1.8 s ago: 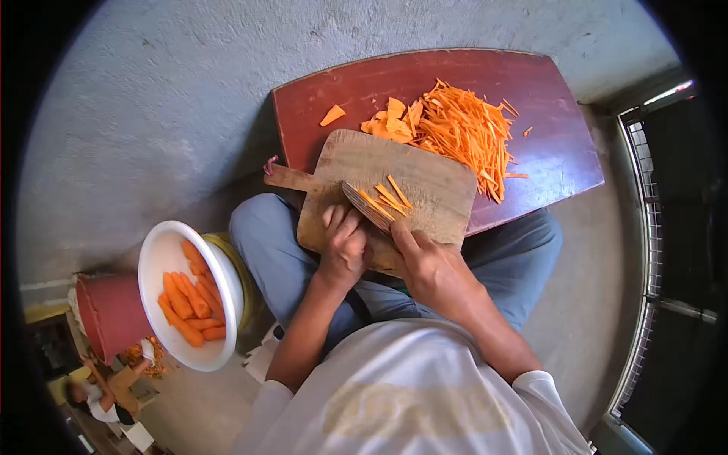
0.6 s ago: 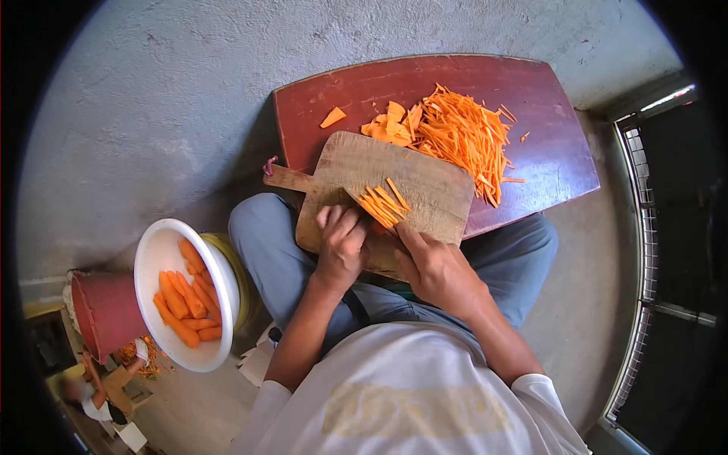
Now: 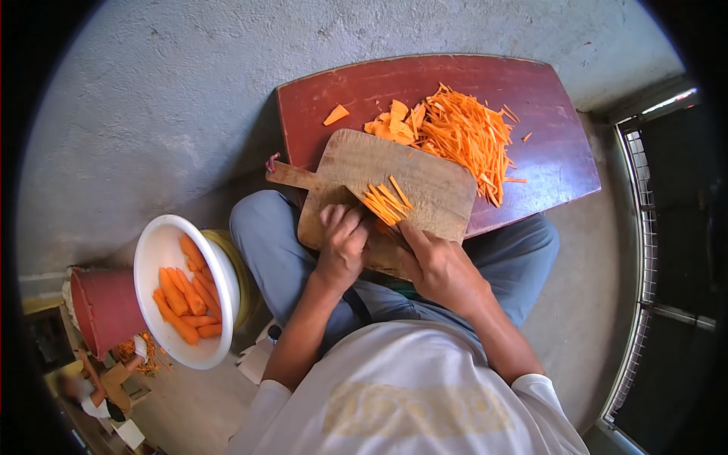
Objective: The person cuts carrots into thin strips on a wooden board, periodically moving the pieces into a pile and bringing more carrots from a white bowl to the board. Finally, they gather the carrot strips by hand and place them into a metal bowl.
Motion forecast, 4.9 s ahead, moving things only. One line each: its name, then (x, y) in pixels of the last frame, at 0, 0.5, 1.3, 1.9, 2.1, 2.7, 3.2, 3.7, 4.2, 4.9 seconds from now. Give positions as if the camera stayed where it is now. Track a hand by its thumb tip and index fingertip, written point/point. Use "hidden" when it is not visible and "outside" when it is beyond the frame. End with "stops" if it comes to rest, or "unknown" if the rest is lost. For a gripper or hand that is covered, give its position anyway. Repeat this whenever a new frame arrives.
cleaver with patterned blade: (374, 213) (379, 219) (375, 219) (372, 224) (374, 223) (378, 225) (370, 216) (374, 218) (381, 224) (403, 201)
left hand: (365, 236)/(373, 219) (368, 237)/(368, 227) (369, 240)/(366, 227) (368, 240)/(366, 228) (369, 237)/(368, 227) (372, 236)/(374, 220) (374, 238)/(374, 222) (372, 239)/(372, 224) (371, 235)/(372, 220) (363, 219)/(364, 215)
right hand: (402, 259)/(400, 228) (408, 265)/(405, 237) (399, 261)/(401, 238) (401, 266)/(401, 239) (405, 267)/(403, 236) (404, 268)/(405, 243) (396, 263)/(398, 239) (404, 257)/(407, 237) (408, 264)/(412, 244) (431, 243)/(430, 221)

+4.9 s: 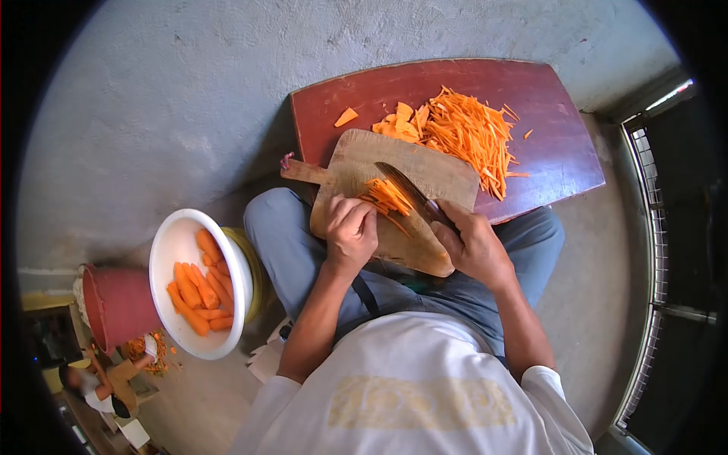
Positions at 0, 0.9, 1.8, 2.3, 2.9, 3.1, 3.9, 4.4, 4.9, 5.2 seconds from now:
cleaver with patterned blade: (407, 190) (485, 121) (491, 132) (485, 137) (435, 176) (421, 200) (499, 162) (483, 182) (484, 180) (451, 194)
bunch of thin carrot strips: (388, 197) (467, 124) hidden hidden hidden hidden hidden hidden hidden hidden
rectangular carrot slices: hidden hidden hidden (416, 126) (401, 205) (399, 212) (404, 192) stops
left hand: (371, 210)/(372, 206) (376, 204)/(374, 199) (423, 114)/(426, 99) (425, 115)/(402, 117) (400, 212)/(394, 192) (400, 223)/(398, 200) (479, 113)/(475, 87) (469, 143)/(471, 117) (435, 116)/(445, 107) (394, 199)/(399, 175)
right hand: (435, 228)/(433, 209) (498, 150)/(500, 144) (515, 144)/(499, 130) (506, 146)/(490, 134) (456, 213)/(452, 187) (446, 252)/(442, 214) (508, 210)/(505, 175) (488, 223)/(486, 190) (494, 223)/(492, 194) (472, 243)/(475, 208)

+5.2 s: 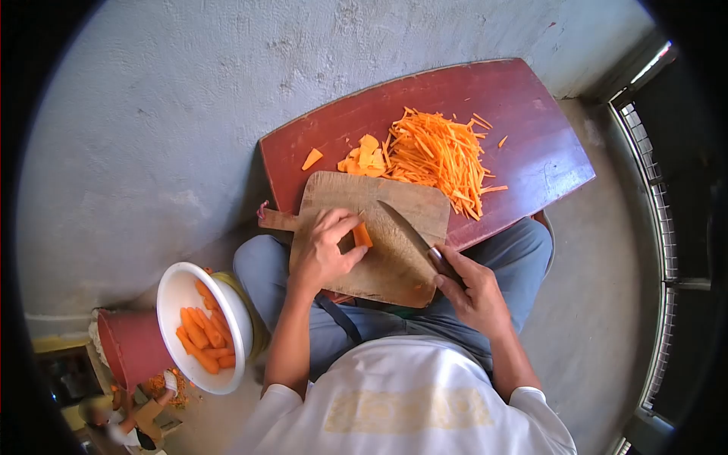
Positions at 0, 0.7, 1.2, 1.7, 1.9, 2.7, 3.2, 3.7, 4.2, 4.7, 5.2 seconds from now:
cleaver with patterned blade: (411, 232) (383, 256) (366, 242) (369, 248) (357, 240) (358, 245) (356, 246) (362, 255) (355, 250) (365, 262) (436, 169)
rectangular carrot slices: (362, 234) (360, 242) (371, 238) (369, 239) (370, 238) (372, 245) (371, 245) (369, 246) (369, 246) (369, 248) hidden
left hand: (361, 240)/(362, 217) (373, 264)/(369, 242) (374, 263)/(368, 244) (364, 260)/(365, 248) (363, 263)/(366, 250) (363, 266)/(364, 254) (360, 268)/(361, 255) (362, 269)/(364, 260) (361, 269)/(364, 256) (348, 261)/(346, 263) (359, 224)/(354, 214)
right hand: (438, 279)/(438, 243) (409, 305)/(410, 271) (395, 288)/(394, 260) (399, 294)/(396, 264) (384, 285)/(383, 256) (385, 289)/(382, 259) (383, 287)/(384, 263) (388, 299)/(388, 270) (382, 289)/(380, 267) (389, 300)/(388, 272) (457, 198)/(458, 187)

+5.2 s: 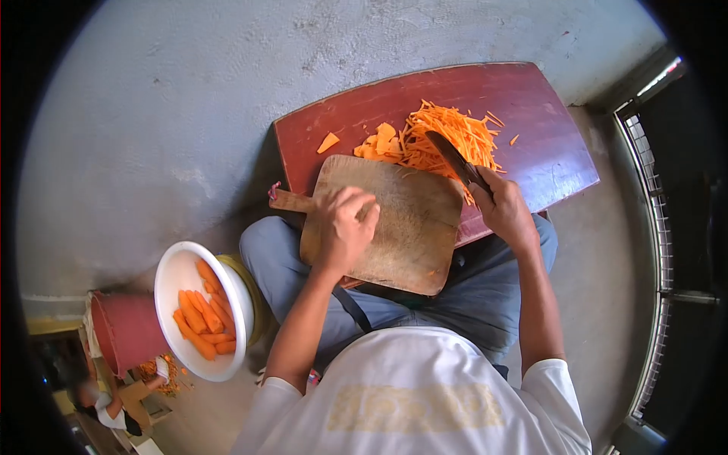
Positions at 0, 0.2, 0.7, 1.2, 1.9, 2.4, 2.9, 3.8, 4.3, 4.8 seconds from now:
cleaver with patterned blade: (454, 158) (468, 152) (456, 182) (447, 188) (400, 226) (385, 219) (382, 221) (378, 227) (373, 222) (371, 233)
small flat carrot slices: hidden (385, 137) (386, 130) (387, 131) (394, 222) (382, 213) stops
left hand: (375, 208)/(371, 198) (385, 151)/(381, 133) (386, 138)/(380, 126) (387, 137)/(386, 135) (379, 236)/(387, 217) (378, 237)/(383, 215) (375, 239)/(376, 227) (368, 241)/(373, 224) (364, 248)/(369, 228) (355, 234)/(357, 232)
right hand: (473, 188)/(474, 177) (484, 185)/(483, 178) (468, 214)/(465, 194) (460, 227)/(462, 207) (423, 272)/(422, 243) (408, 261)/(411, 238) (408, 265)/(408, 242) (403, 269)/(403, 245) (399, 260)/(398, 238) (401, 268)/(398, 246)

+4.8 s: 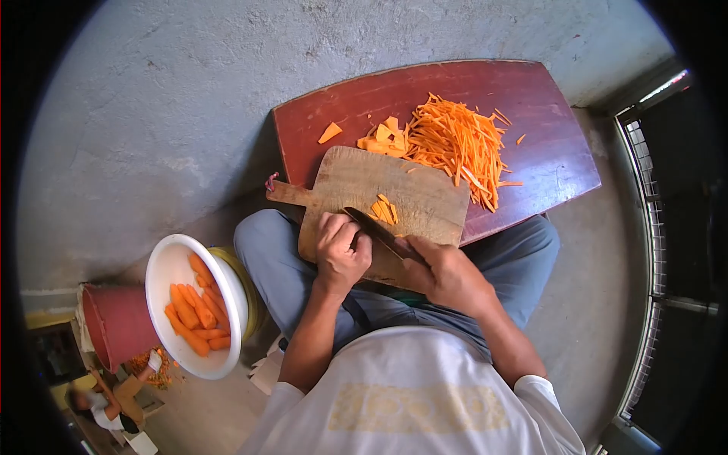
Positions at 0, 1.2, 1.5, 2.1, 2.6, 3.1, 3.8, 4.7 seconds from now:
cleaver with patterned blade: (377, 231) (502, 177) (507, 174) (425, 235) (426, 244) (424, 241) (400, 216) (385, 219)
rounded carrot slice: hidden hidden hidden hidden (375, 129) (362, 132) (377, 218) (379, 214)
left hand: (358, 230)/(361, 229) (466, 133)/(465, 116) (422, 119)/(427, 110) (394, 150)/(389, 132) (374, 143)/(376, 120) (370, 133)/(367, 117) (375, 231)/(373, 213) (372, 238)/(384, 217)
right hand: (408, 268)/(404, 245) (505, 218)/(504, 184) (519, 214)/(516, 190) (447, 274)/(445, 249) (439, 282)/(439, 256) (438, 283)/(437, 257) (433, 266)/(431, 231) (413, 271)/(409, 235)

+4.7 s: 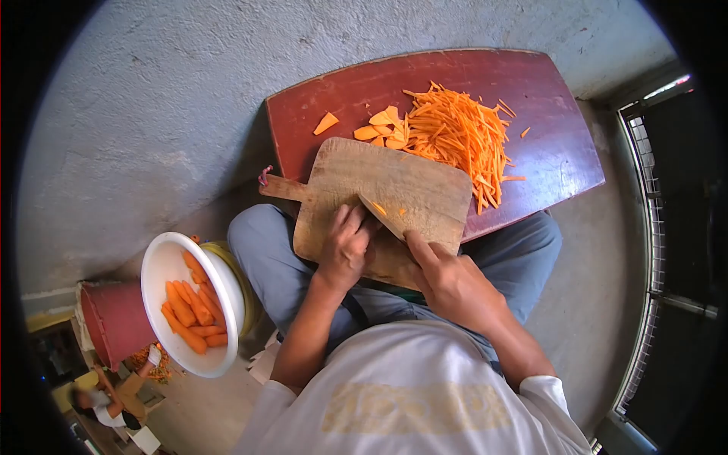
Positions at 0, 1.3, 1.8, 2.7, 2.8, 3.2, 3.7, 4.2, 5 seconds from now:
cleaver with patterned blade: (383, 217) (378, 225) (372, 222) (371, 222) (369, 218) (371, 223) (367, 223) (371, 227) (367, 249)
left hand: (370, 235)/(382, 213) (360, 235)/(377, 211) (359, 235)/(376, 213) (361, 235)/(368, 212) (362, 236)/(370, 213) (361, 236)/(367, 217) (359, 237)/(365, 215) (356, 236)/(363, 215) (315, 217)/(312, 202)
right hand: (412, 272)/(409, 234) (407, 277)/(404, 240) (402, 269)/(399, 235) (403, 270)/(399, 235) (401, 267)/(398, 234) (399, 269)/(396, 236) (397, 272)/(395, 241) (402, 273)/(400, 243) (402, 274)/(397, 248)

